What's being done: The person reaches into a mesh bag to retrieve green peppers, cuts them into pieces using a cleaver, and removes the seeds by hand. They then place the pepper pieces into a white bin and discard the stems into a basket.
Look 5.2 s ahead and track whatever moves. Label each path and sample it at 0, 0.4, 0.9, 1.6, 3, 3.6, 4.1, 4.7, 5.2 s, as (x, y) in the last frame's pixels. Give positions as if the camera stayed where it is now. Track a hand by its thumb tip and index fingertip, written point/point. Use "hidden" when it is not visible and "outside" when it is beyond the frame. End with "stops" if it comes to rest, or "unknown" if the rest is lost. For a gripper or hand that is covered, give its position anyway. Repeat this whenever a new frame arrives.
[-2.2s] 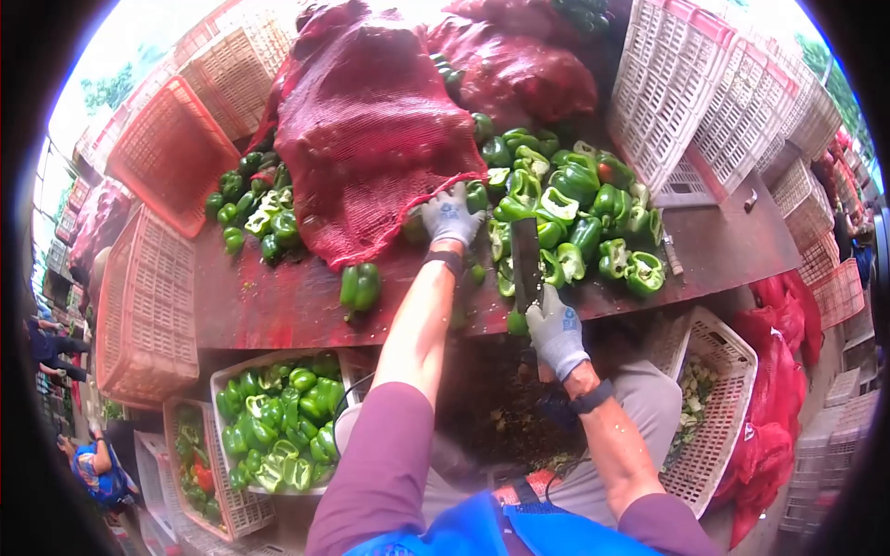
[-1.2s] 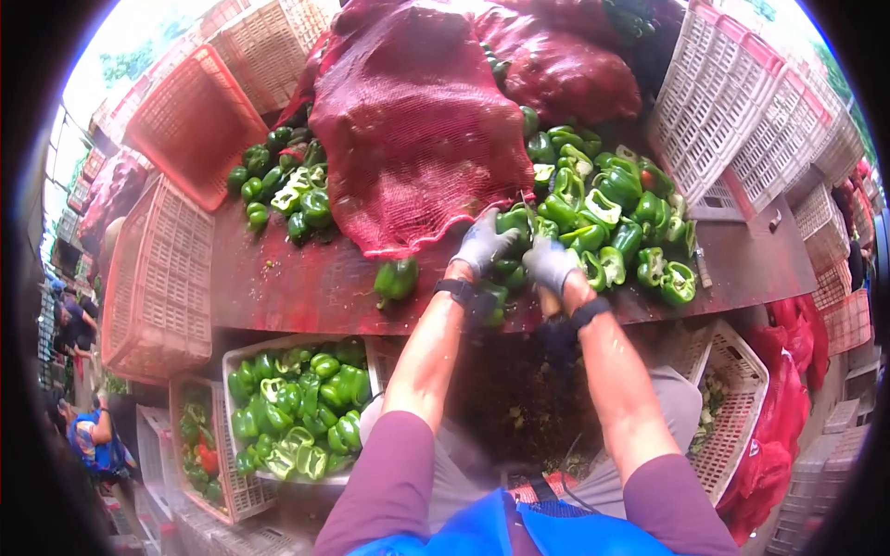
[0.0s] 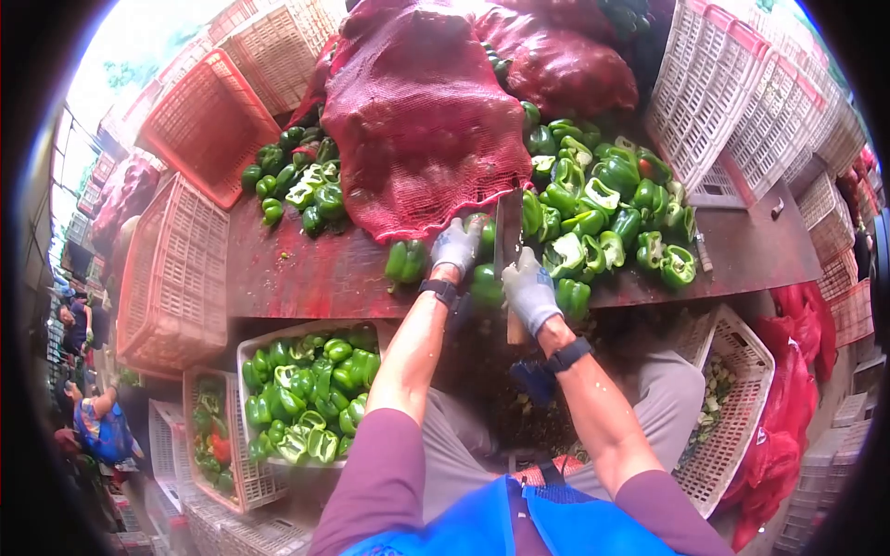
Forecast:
cleaver with wooden handle: (510, 250) (512, 225) (531, 227) (434, 265) (750, 263) (722, 256) stops
green bell pepper with stem: (406, 261) (406, 261) (406, 261) (420, 249) (464, 321) (532, 327) (497, 378) (317, 368) (298, 350)
left hand: (479, 217)/(462, 229) (476, 222)/(471, 231) (345, 235)/(330, 226) (420, 254)/(410, 258) (431, 331)/(457, 313) (510, 341)/(534, 316) (477, 361)/(497, 346) (301, 364)/(299, 354) (313, 346)/(295, 335)
right hand: (511, 270)/(516, 264) (498, 240)/(502, 243) (523, 254)/(525, 249) (428, 284)/(438, 280) (737, 276)/(744, 264) (665, 294)/(670, 260) (515, 409)/(490, 403) (383, 347)/(372, 338) (754, 345)/(762, 339)

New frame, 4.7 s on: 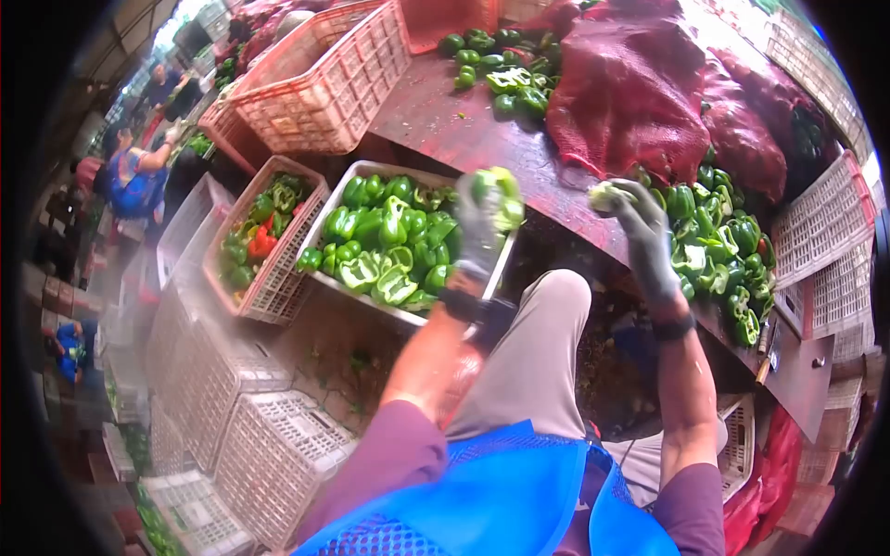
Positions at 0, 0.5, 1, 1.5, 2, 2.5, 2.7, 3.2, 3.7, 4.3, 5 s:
green bell pepper with stem: (498, 199) (423, 194) hidden hidden hidden hidden hidden hidden hidden hidden hidden
green pepper half: (677, 292) (677, 292) (673, 289) (672, 289) (666, 331) (662, 339) (660, 347) (437, 224) hidden hidden hidden
green pepper half: (688, 260) (688, 260) (688, 260) (688, 260) (688, 260) (688, 260) (688, 260) (688, 260) (707, 259) (703, 232) (646, 306)
left hand: (491, 184)/(490, 177) (436, 201)/(424, 183) (576, 205)/(578, 195) (671, 278)/(684, 284) (677, 346)/(683, 331) (675, 339)/(679, 327) (671, 327)/(680, 319) (454, 235)/(449, 206) (470, 238)/(460, 212) (622, 218)/(625, 206) (659, 321)/(661, 294)
right hand: (621, 202)/(609, 193) (766, 423)/(772, 425) (673, 307)/(683, 273) (677, 300)/(690, 292) (673, 355)/(685, 347) (685, 344)/(683, 335) (706, 327)/(707, 326) (748, 360)/(754, 345) (698, 257)/(700, 251) (701, 256)/(710, 245) (658, 322)/(666, 312)

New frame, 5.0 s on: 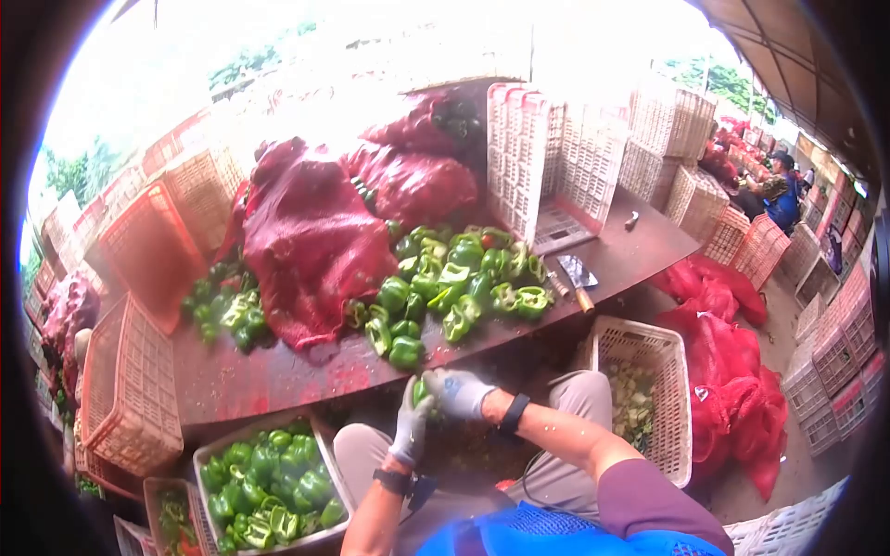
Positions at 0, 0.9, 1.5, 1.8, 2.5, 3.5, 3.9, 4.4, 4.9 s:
green pepper half: (421, 393) (345, 402) (212, 462) hidden hidden hidden hidden hidden hidden
green pepper half: (406, 352) (406, 352) (406, 352) (406, 352) (408, 349) (393, 386) (358, 388) (291, 408) (267, 470)
left hand: (428, 397)/(419, 376) (340, 417)/(335, 390) (216, 465)/(195, 448) (223, 462)/(209, 452) (316, 390)/(322, 380) (371, 379)/(382, 376) (338, 380)/(351, 376) (267, 404)/(277, 395) (285, 465)/(258, 456)
right hand: (435, 395)/(434, 383) (477, 342)/(473, 340) (670, 325)/(674, 311) (668, 343)/(671, 332) (404, 358)/(399, 334) (398, 404)/(379, 391) (364, 394)/(351, 380) (281, 384)/(276, 378) (367, 358)/(354, 344)

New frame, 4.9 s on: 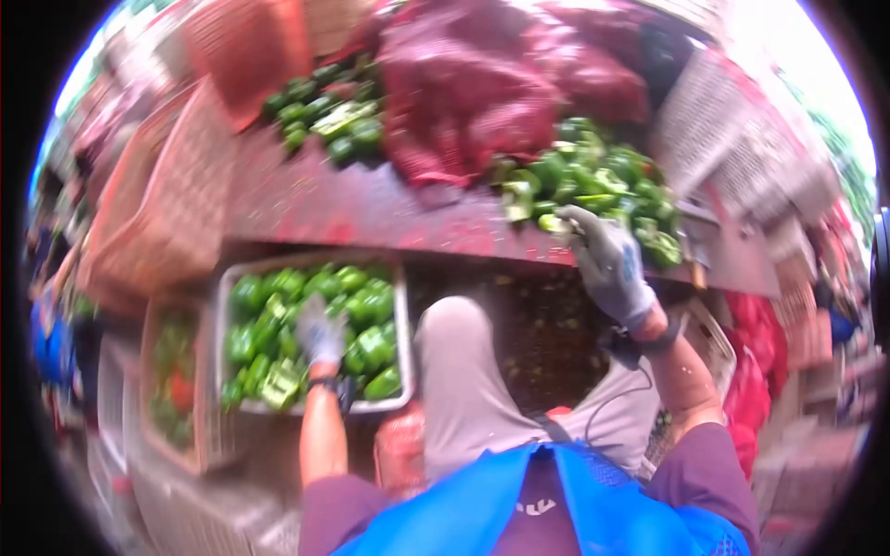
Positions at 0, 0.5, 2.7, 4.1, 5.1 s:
green pepper half: (317, 313) (333, 291) hidden hidden hidden
large green pepper half: (548, 172) (548, 172) (379, 284) (402, 319) (246, 301)
left hand: (344, 314)/(313, 295) (359, 294)/(334, 278) (303, 316)/(300, 296) (394, 305)/(400, 306) (265, 295)/(255, 280)
right hand: (582, 239)/(575, 216) (661, 260)/(662, 239) (408, 266)/(368, 266) (401, 280)/(416, 268) (715, 338)/(722, 328)

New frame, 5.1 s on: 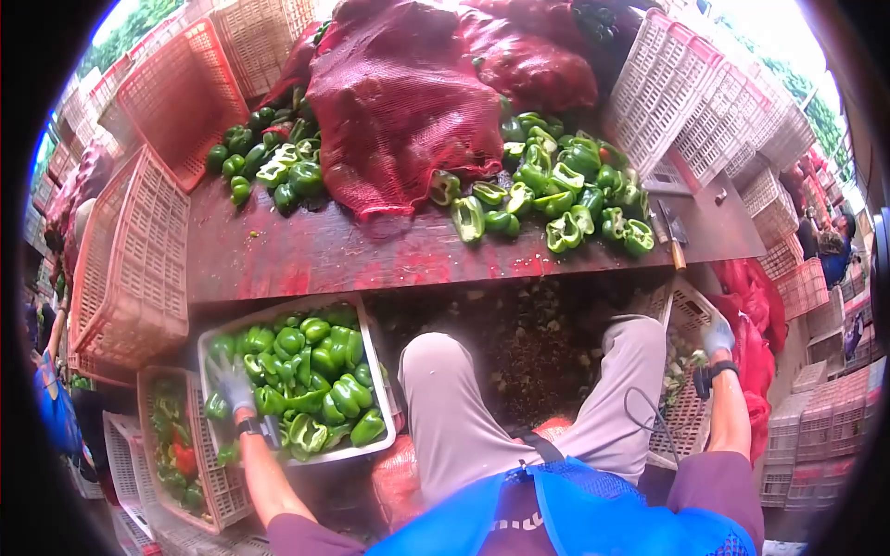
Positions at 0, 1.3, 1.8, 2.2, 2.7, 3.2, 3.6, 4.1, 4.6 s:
long green pepper half: (469, 218) (351, 276) (172, 363) (213, 355) hidden hidden hidden hidden hidden
dark green pepper half: (444, 186) (444, 186) (444, 186) (444, 186) (444, 186) (410, 237) (380, 281) (379, 342) (218, 346)
left hand: (239, 356)/(227, 342) (353, 277)/(337, 261) (186, 356)/(165, 350) (223, 360)/(201, 351) (276, 319)/(272, 309) (376, 267)/(376, 253) (396, 281)/(379, 260) (380, 335)/(382, 318) (234, 345)/(208, 331)
right hand: (704, 320)/(711, 307) (377, 318)/(372, 313) (534, 232)/(537, 228) (700, 294)/(707, 294) (469, 198)/(472, 180) (407, 229)/(414, 223) (398, 280)/(391, 266) (379, 325)/(380, 320) (620, 234)/(620, 224)

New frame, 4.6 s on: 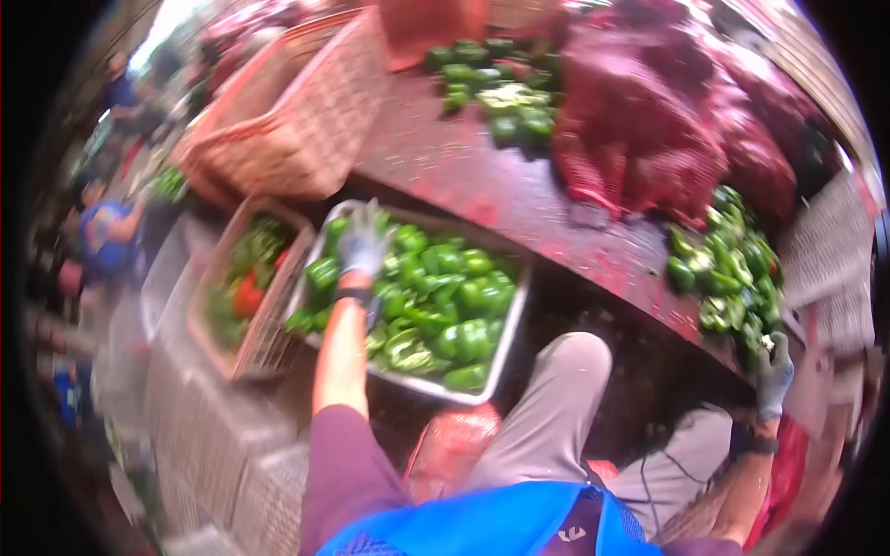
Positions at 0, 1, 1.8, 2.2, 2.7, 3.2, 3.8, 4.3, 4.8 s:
green pepper half: hidden (710, 256) (609, 284) (584, 314) (299, 293) hidden hidden hidden hidden
green pepper half: hidden hidden (726, 287) (726, 287) (726, 287) (726, 287) (722, 279) (645, 269) (617, 310)
left hand: (387, 230)/(368, 203) (558, 279)/(556, 260) (607, 258)/(620, 272) (595, 296)/(593, 305) (313, 287)/(294, 284) (316, 290)/(298, 275) (521, 298)/(523, 282) (632, 262)/(640, 248) (627, 285)/(635, 285)
right hand: (764, 345)/(768, 337) (701, 263)/(702, 253) (613, 313)/(603, 277) (605, 333)/(609, 322) (779, 367)/(781, 361) (762, 447)/(774, 435) (730, 283)/(727, 277) (654, 299)/(665, 283) (624, 320)/(631, 293)

